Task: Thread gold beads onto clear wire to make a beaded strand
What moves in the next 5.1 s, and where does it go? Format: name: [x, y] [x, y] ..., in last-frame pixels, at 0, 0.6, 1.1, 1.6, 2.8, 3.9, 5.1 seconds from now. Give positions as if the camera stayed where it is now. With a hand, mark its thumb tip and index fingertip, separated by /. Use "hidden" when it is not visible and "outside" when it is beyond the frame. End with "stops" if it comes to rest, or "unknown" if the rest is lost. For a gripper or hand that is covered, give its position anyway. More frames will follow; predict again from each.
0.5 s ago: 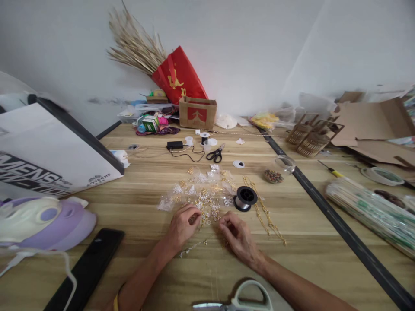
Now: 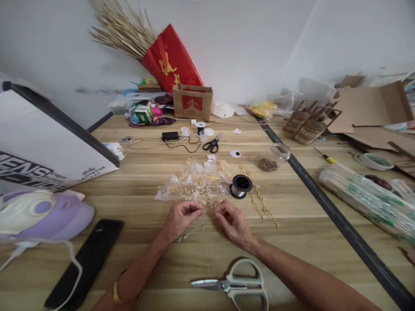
clear wire strand with beads: [195, 230] [198, 228] [202, 229] stops
left hand: [202, 213]/[202, 211] [207, 219]/[205, 215] [208, 223]/[205, 220] [209, 225]/[206, 224] [208, 223]/[208, 224] [206, 224]/[210, 223] [207, 222]/[210, 220]
right hand: [217, 213]/[217, 217] [217, 217]/[216, 221] [217, 221]/[215, 224] [216, 221]/[214, 225] [215, 223]/[213, 226] [214, 223]/[212, 226] [209, 232]/[209, 225]

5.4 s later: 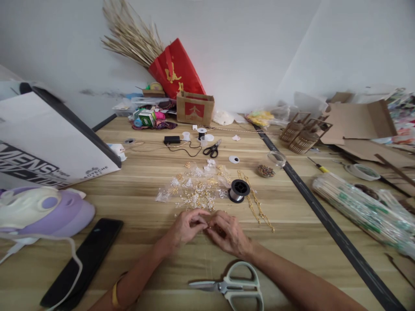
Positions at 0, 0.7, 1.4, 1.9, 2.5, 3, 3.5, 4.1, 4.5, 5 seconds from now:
clear wire strand with beads: [204, 230] [199, 229] [199, 230] [200, 230] [200, 231] [200, 231] [194, 233] stops
left hand: [208, 227]/[211, 217] [206, 221]/[206, 214] [205, 220]/[205, 214] [206, 224]/[209, 218] [205, 225]/[210, 220] [204, 224]/[209, 220] [192, 203]/[195, 201] [196, 208]/[199, 209] [193, 203]/[199, 205] [198, 206]/[199, 210]
right hand: [210, 231]/[209, 230] [227, 211]/[221, 222] [215, 226]/[214, 223] [210, 229]/[207, 228] [210, 228]/[204, 226] [210, 227]/[207, 227] stops

